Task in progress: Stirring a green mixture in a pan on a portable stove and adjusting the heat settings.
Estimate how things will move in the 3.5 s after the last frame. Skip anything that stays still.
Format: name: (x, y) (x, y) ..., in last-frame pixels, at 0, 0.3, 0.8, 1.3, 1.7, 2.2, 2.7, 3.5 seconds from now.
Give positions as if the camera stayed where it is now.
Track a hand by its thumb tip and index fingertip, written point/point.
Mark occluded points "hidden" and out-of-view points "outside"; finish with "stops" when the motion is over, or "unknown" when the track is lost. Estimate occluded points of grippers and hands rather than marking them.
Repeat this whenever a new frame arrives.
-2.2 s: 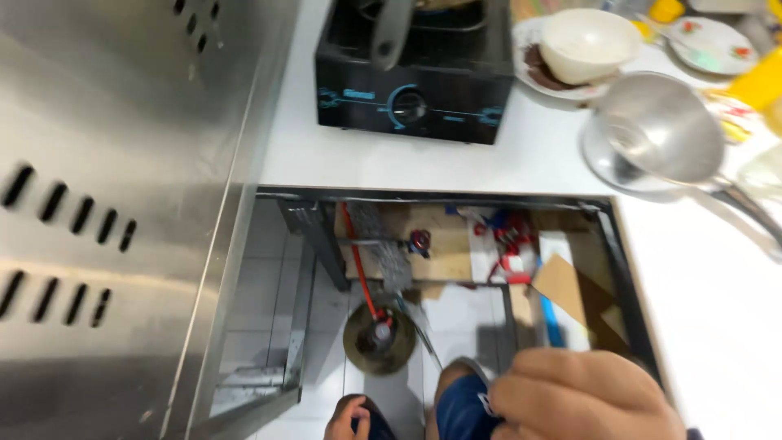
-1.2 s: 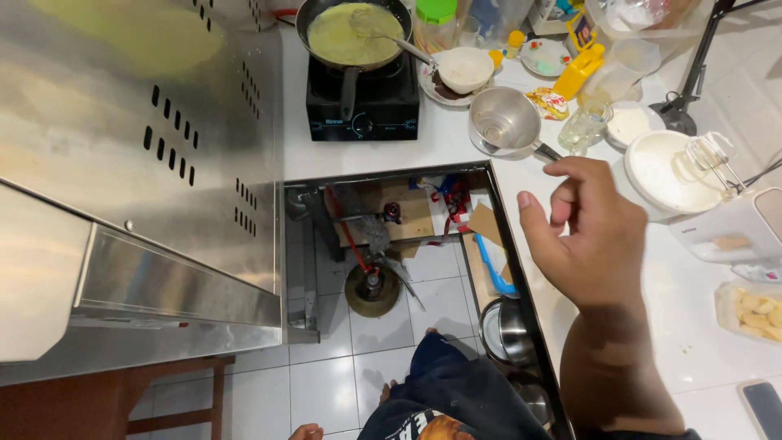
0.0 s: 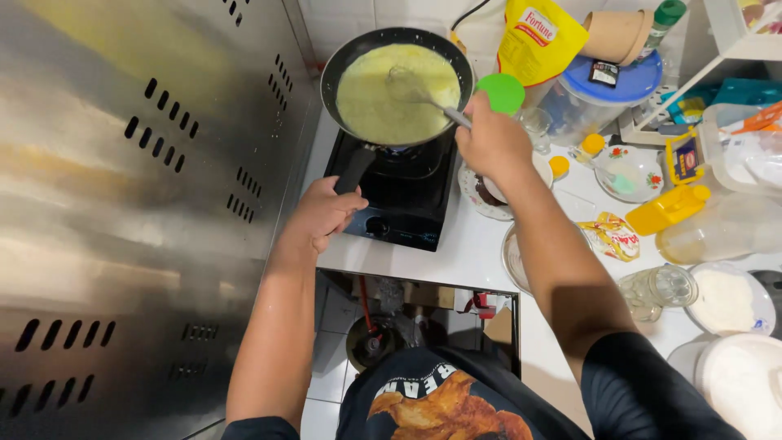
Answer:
black frying pan: (397, 90) (390, 71) (384, 71) (385, 93) (381, 91) (374, 92) (380, 112) (373, 127)
metal whisk: (435, 104) (417, 102) (429, 88) (438, 110) (430, 89) (430, 78) (434, 117) (409, 144)
left hand: (363, 203)/(358, 200) (350, 196)/(346, 191) (344, 198)/(341, 193) (349, 201)/(345, 197) (352, 201)/(348, 197) (343, 191)/(338, 182) (357, 213)/(356, 208) (340, 208)/(349, 225)
right hand: (459, 130)/(472, 117) (460, 118)/(466, 114) (463, 115)/(467, 111) (481, 122)/(487, 120) (457, 115)/(462, 110) (453, 94)/(465, 92) (460, 134)/(472, 129) (454, 243)/(494, 200)

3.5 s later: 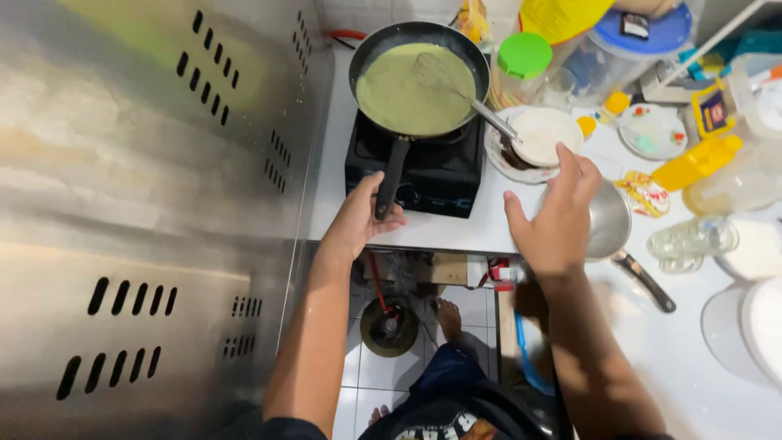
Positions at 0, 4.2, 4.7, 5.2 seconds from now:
metal whisk: (466, 97) (466, 97) (441, 128) (433, 167)
black stove knob: (407, 197) (407, 197) (407, 197) (402, 220)
right hand: (514, 199)/(561, 148) (521, 332)/(545, 322) (475, 161)/(481, 149) (462, 165)/(469, 159)

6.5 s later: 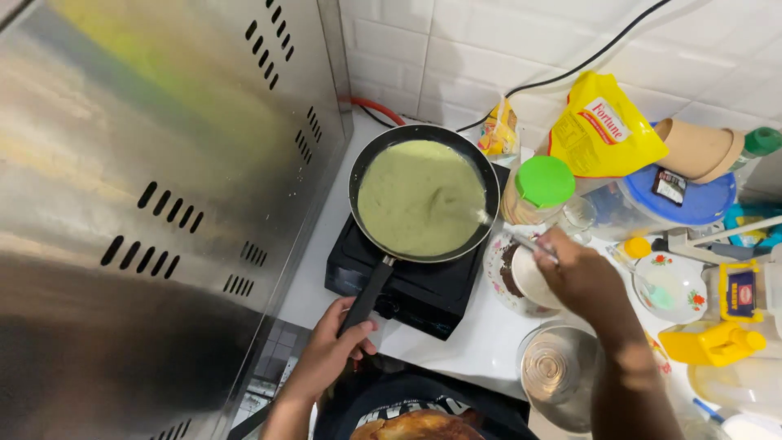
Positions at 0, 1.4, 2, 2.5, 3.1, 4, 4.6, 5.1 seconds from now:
metal whisk: (491, 222) (459, 225) (423, 236) (465, 223) (432, 204) (470, 235) (456, 247) (477, 246)
left hand: (366, 321)/(369, 309) (342, 319)/(350, 307) (334, 312)/(353, 315) (354, 317)/(355, 309) (355, 320)/(355, 306) (357, 314)/(358, 308) (349, 315)/(351, 310) (345, 312)/(347, 302)
right hand: (539, 255)/(545, 249) (492, 254)/(500, 253) (457, 261)/(471, 258) (507, 249)/(520, 247) (451, 226)/(463, 227) (514, 270)/(523, 271) (497, 275)/(501, 279) (510, 281)/(518, 284)

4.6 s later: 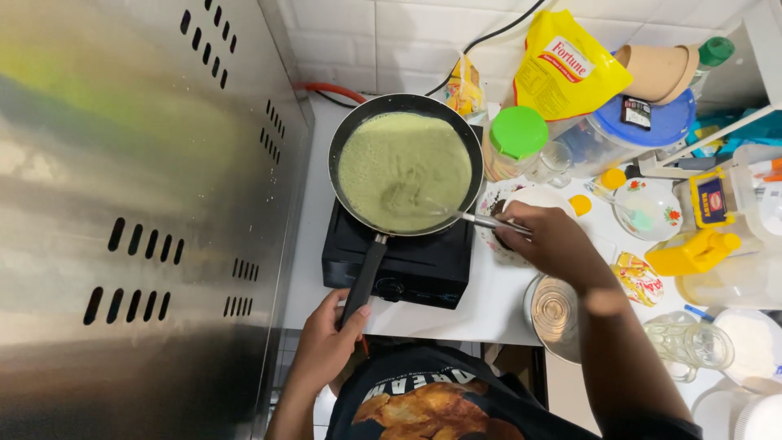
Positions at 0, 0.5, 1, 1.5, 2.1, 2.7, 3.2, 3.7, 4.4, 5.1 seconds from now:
metal whisk: (458, 214) (480, 209) (470, 189) (468, 198) (461, 197) (423, 197) (479, 189) (475, 163) (502, 165) (466, 200)
left hand: (365, 306)/(365, 301) (360, 304)/(358, 294) (357, 306)/(356, 296) (351, 304)/(353, 294) (355, 303)/(357, 294) (356, 305)/(356, 294) (364, 303)/(362, 291) (369, 303)/(363, 292) (368, 302)/(367, 294) (352, 295)/(361, 292)
right hand: (500, 232)/(505, 236) (516, 235)/(523, 237) (499, 218)/(510, 227) (498, 218)/(507, 225) (497, 217)/(505, 219) (456, 212)/(465, 208) (529, 210)/(537, 210) (505, 182)/(511, 184) (543, 192)/(549, 180) (505, 226)/(504, 222)

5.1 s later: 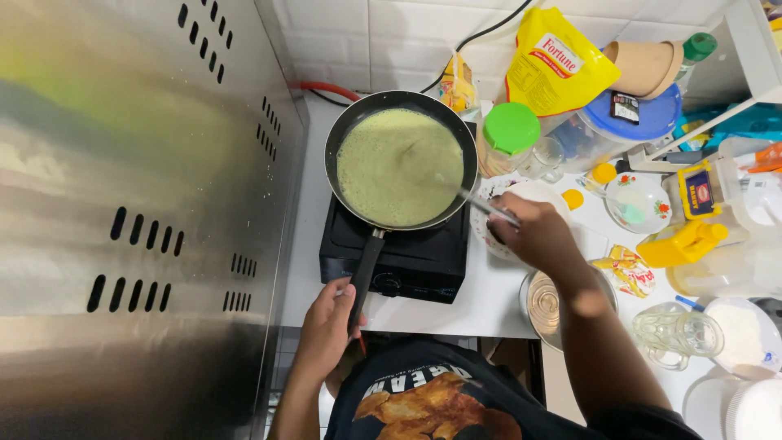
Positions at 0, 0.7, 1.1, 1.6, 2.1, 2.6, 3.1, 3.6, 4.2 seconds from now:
metal whisk: (462, 192) (449, 185) (427, 176) (421, 168) (435, 184) (463, 195) (475, 206) (457, 198) (424, 195)
left hand: (351, 288)/(360, 285) (344, 295)/(354, 293) (341, 296)/(353, 293) (344, 299)/(354, 295) (364, 296)/(366, 293) (370, 295)/(367, 292) (370, 297)/(365, 292) (359, 295)/(366, 295) (358, 285)/(364, 283)
right hand: (501, 217)/(499, 213) (481, 205)/(481, 206) (453, 193)/(456, 189) (442, 187)/(446, 181) (465, 205)/(466, 201) (496, 220)/(497, 223) (518, 221)/(514, 218) (491, 225)/(496, 225) (457, 209)/(467, 206)

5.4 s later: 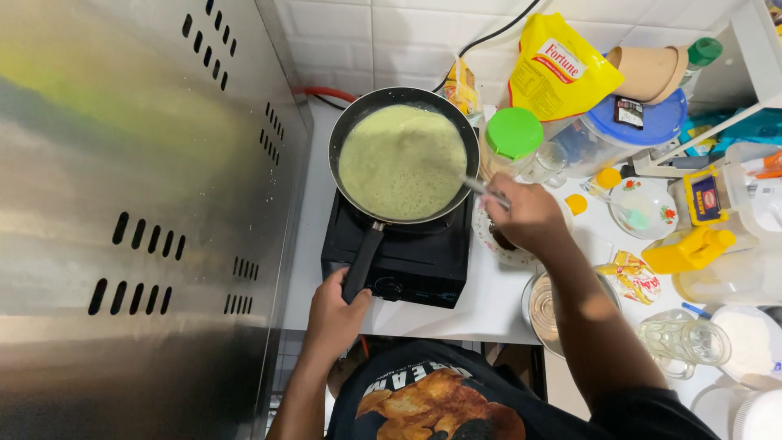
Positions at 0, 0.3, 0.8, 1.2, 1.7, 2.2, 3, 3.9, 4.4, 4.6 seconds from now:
metal whisk: (462, 178) (463, 198) (479, 201) (487, 185) (465, 171) (446, 174) (434, 164) (472, 165) (491, 181) (462, 204)
left hand: (366, 287)/(358, 269) (370, 295)/(366, 285) (371, 298)/(365, 285) (368, 303)/(363, 293) (360, 316)/(352, 299) (353, 318)/(344, 297) (346, 327)/(337, 305) (348, 325)/(340, 304) (343, 318)/(337, 298) (347, 314)/(341, 294)
right hand: (485, 201)/(490, 203) (493, 216)/(498, 216) (512, 226)/(522, 234) (527, 211)/(539, 209) (498, 193)/(504, 194) (478, 190)/(479, 189) (462, 177)/(465, 177) (504, 199)/(511, 190) (521, 212)/(532, 212) (511, 220)/(514, 217)

